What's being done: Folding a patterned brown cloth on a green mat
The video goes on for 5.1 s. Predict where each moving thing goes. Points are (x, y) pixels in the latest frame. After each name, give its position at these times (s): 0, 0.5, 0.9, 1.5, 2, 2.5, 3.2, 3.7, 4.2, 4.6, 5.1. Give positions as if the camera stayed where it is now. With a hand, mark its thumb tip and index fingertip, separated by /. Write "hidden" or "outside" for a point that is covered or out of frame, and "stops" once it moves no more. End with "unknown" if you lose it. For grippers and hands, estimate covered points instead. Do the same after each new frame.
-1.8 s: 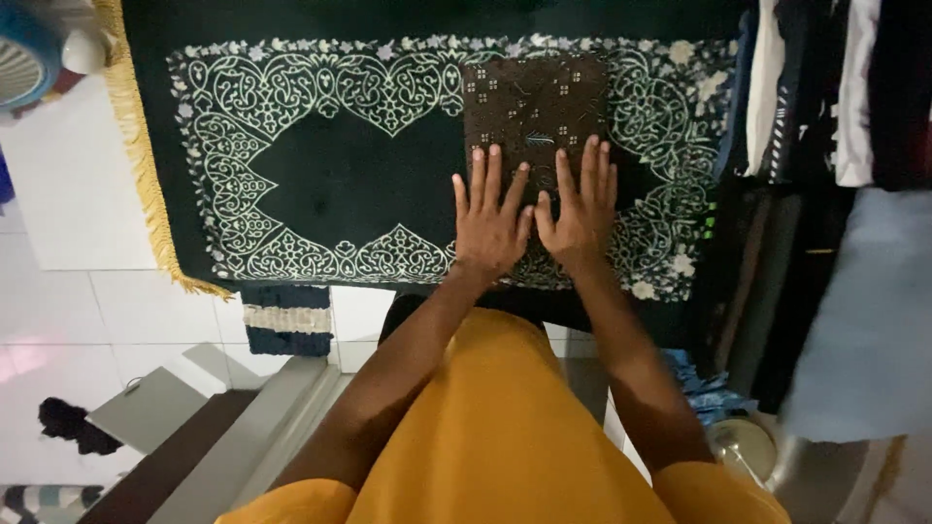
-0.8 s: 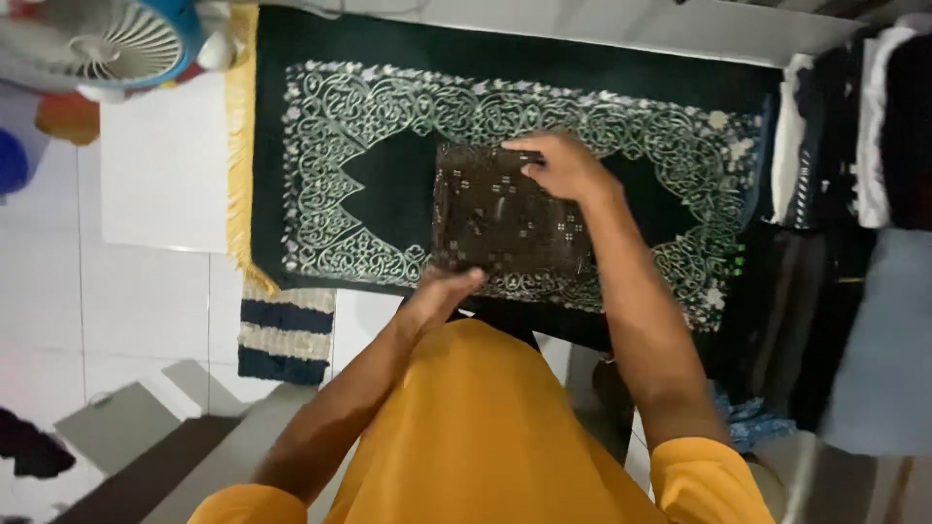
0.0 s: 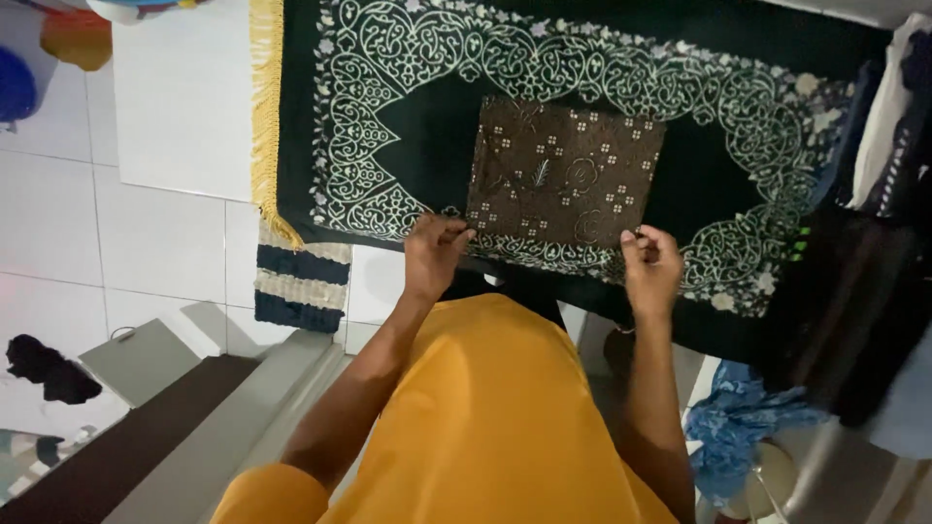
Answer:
folded brown patterned cloth: (565, 172) (549, 172) (554, 171) (563, 156) (572, 147) stops
left hand: (470, 232)/(459, 224) (461, 234)/(453, 231) (452, 231)/(455, 231) (493, 63)/(485, 73) (494, 76)/(506, 71) (499, 82)/(508, 75) (504, 78)/(490, 66) (495, 114)/(480, 94) (496, 126)/(501, 106) (509, 140)/(511, 91) (514, 105)/(516, 90)
right hand: (624, 235)/(638, 230) (618, 248)/(626, 238) (618, 244)/(622, 247) (672, 120)/(668, 103) (672, 119)/(667, 89) (652, 110)/(662, 101) (659, 110)/(671, 100) (658, 105)/(676, 91) (573, 146)/(604, 109) (604, 166)/(643, 129) (626, 132)/(621, 98)

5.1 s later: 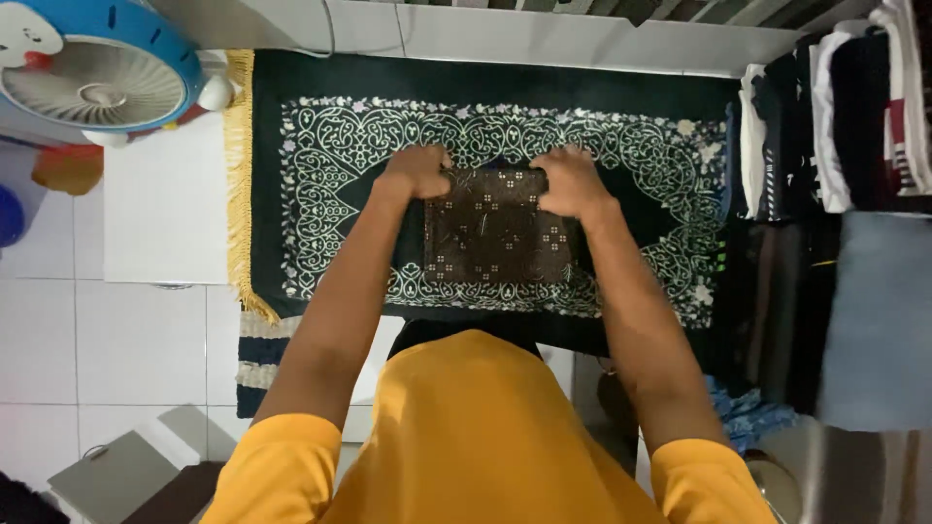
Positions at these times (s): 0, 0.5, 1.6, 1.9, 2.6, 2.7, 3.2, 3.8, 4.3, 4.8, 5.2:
folded brown patterned cloth: (498, 223) (500, 178) (489, 193) (490, 194) (490, 194) (492, 192) (485, 188) (485, 188) (485, 188) (485, 188) (498, 190)
left hand: (441, 195)/(441, 181) (429, 211)/(415, 187) (423, 249)/(409, 240) (426, 248)/(411, 243) (426, 253)/(413, 249) (429, 255)/(414, 248) (481, 219)/(469, 183) (459, 194)/(440, 154) (459, 194)/(436, 145) (446, 222)/(419, 185) (452, 226)/(435, 212)
right hand: (543, 200)/(533, 173) (577, 207)/(576, 186) (553, 250)/(550, 240) (558, 252)/(554, 244) (559, 253)/(556, 244) (561, 252)/(557, 245) (491, 217)/(490, 184) (475, 208)/(485, 163) (473, 205)/(487, 154) (557, 178)/(575, 155) (548, 191)/(556, 188)

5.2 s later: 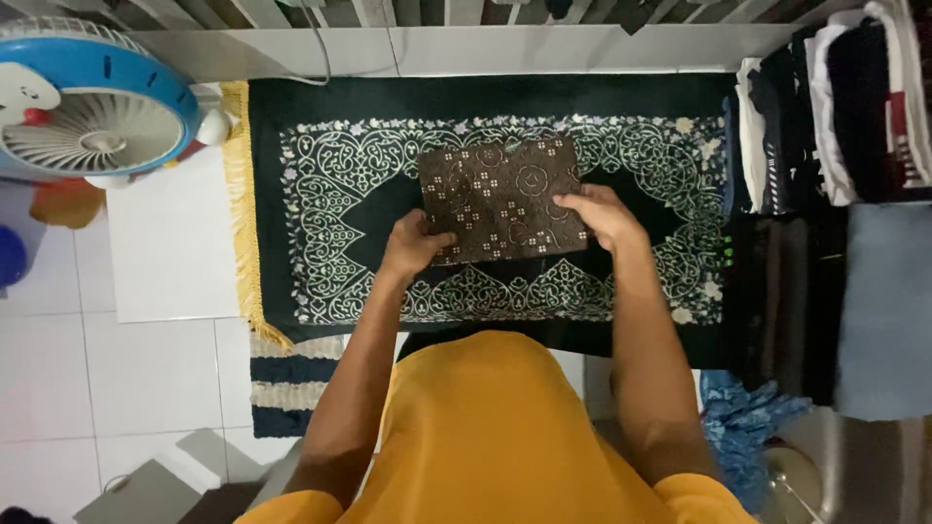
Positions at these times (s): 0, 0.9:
folded brown patterned cloth: (502, 201) (577, 287)
left hand: (460, 238)/(442, 225) (568, 272)/(575, 225)
right hand: (552, 199)/(560, 196) (622, 256)/(629, 229)

